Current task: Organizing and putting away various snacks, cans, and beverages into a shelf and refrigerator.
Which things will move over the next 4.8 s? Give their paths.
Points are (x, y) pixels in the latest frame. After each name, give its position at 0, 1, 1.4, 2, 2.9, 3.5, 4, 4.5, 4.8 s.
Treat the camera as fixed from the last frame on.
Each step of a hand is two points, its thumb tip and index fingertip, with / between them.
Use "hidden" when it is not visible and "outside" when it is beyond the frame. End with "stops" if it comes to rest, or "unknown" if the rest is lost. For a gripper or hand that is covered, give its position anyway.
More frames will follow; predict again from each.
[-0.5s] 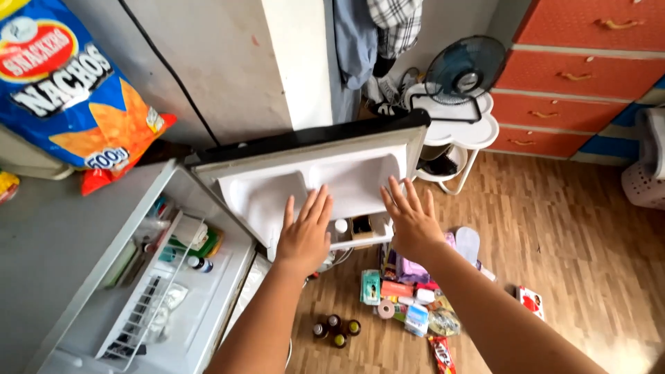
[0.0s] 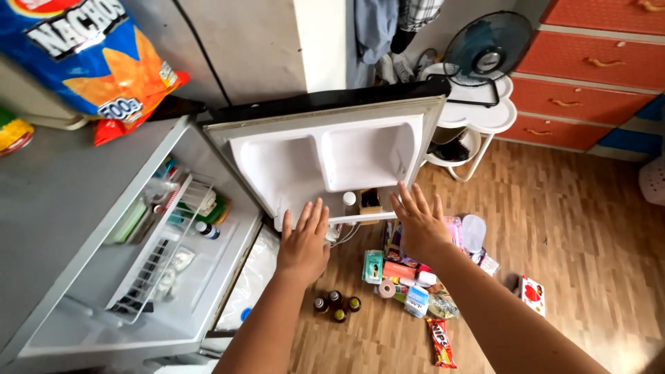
silver-capped glass beer bottle: (321, 305) (321, 305) (318, 315) (317, 338) (317, 356) (300, 257) (289, 236) (296, 223) (283, 238)
silver-capped glass beer bottle: (335, 299) (335, 299) (329, 309) (333, 328) (348, 368) (342, 327) (319, 286) (323, 263) (309, 268)
left hand: (327, 244)/(324, 206) (319, 299)/(311, 276) (326, 308)/(316, 291) (325, 310)/(319, 302) (324, 259)/(310, 255) (309, 193)/(288, 180) (290, 169)/(274, 163) (305, 156)/(285, 150) (282, 165)/(266, 161)
right hand: (415, 235)/(392, 193) (349, 292)/(346, 271) (338, 303)/(337, 285) (341, 308)/(343, 295) (358, 262)/(361, 250) (353, 201)/(362, 189) (301, 180)/(318, 170) (315, 168)/(325, 161) (296, 177)/(302, 168)

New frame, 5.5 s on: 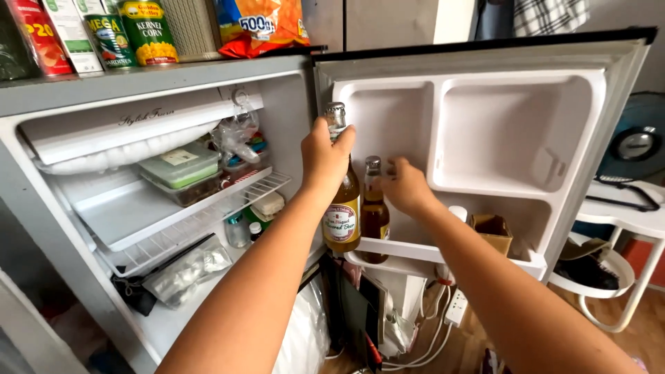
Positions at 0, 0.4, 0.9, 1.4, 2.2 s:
silver-capped glass beer bottle: (341, 197) (366, 189) (396, 184) (411, 204) (411, 215)
left hand: (352, 127)/(339, 128) (380, 119)/(366, 121) (410, 122)/(395, 121) (427, 165)/(411, 162) (424, 184)/(404, 179)
right hand: (376, 179)/(393, 161) (401, 163)/(391, 144) (430, 170)/(425, 159) (428, 211)/(424, 186) (420, 219)/(428, 203)

